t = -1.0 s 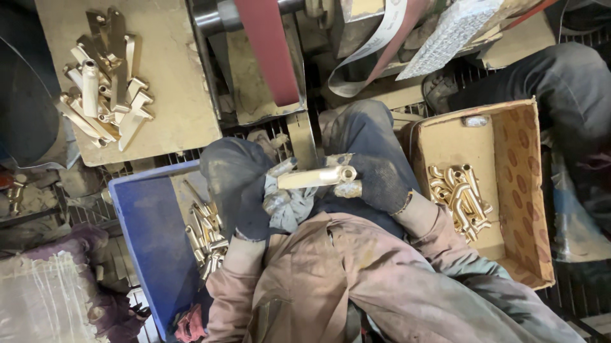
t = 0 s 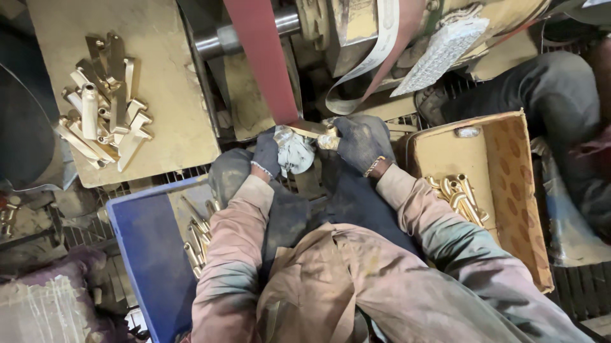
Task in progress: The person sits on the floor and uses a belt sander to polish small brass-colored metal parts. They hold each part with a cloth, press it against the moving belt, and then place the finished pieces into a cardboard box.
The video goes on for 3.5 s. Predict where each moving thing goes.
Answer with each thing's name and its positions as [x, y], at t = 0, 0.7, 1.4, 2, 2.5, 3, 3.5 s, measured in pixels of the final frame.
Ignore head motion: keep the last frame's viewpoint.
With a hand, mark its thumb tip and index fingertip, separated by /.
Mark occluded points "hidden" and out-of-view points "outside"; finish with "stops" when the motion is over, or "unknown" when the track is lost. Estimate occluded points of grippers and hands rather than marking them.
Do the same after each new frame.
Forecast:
brass faucet spout: [308, 131] [292, 129] [294, 132] [300, 131] [306, 126] [302, 134] [311, 157]
light blue-gray cloth: [295, 152] [286, 153] [288, 153] [296, 154] [301, 150] [297, 155] [294, 182]
left hand: [286, 133]/[293, 133] [267, 140]/[271, 127] [269, 141]/[273, 126] [284, 149]/[284, 144] [283, 145]/[282, 143] [282, 152]/[277, 141] [285, 161]/[291, 149]
right hand: [322, 142]/[330, 124] [302, 133]/[311, 125] [309, 130]/[309, 128] [316, 131]/[317, 132] [325, 128]/[322, 126] [315, 129]/[313, 133] [342, 166]/[335, 154]

